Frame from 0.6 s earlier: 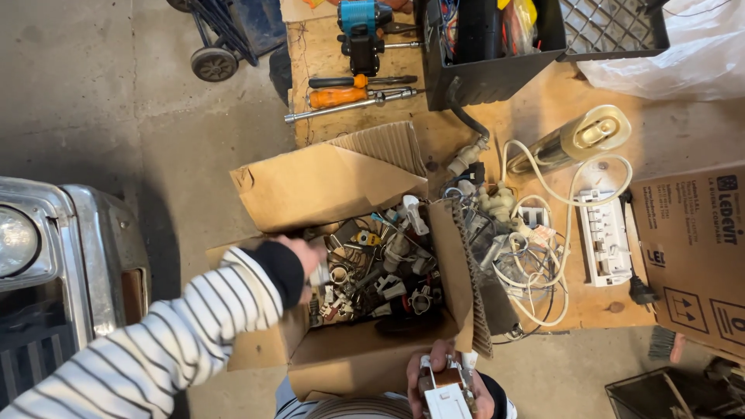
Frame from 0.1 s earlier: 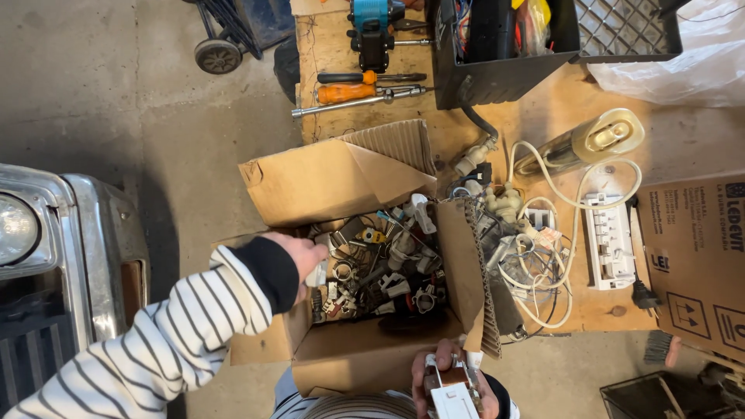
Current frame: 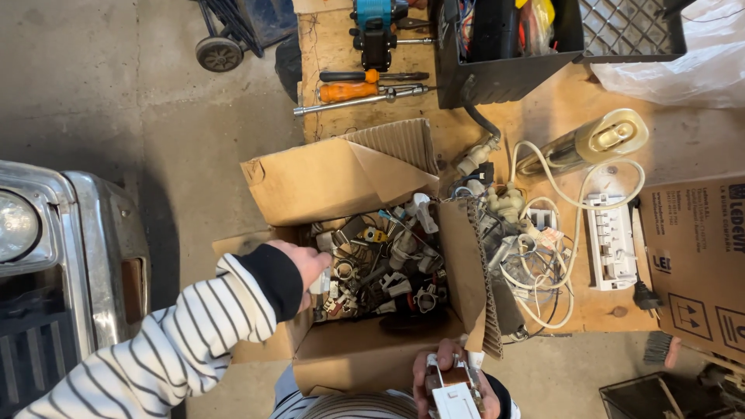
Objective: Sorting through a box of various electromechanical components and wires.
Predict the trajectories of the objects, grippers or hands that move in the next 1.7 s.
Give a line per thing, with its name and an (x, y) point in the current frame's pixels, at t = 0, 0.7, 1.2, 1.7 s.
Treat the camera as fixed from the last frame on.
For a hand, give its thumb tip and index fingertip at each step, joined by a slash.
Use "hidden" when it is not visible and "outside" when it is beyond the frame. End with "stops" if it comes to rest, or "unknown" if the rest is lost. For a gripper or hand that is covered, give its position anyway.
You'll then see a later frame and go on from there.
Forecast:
left hand: (302, 298)/(317, 266) (321, 284)/(325, 275) (326, 314)/(332, 297) (362, 322)/(374, 297)

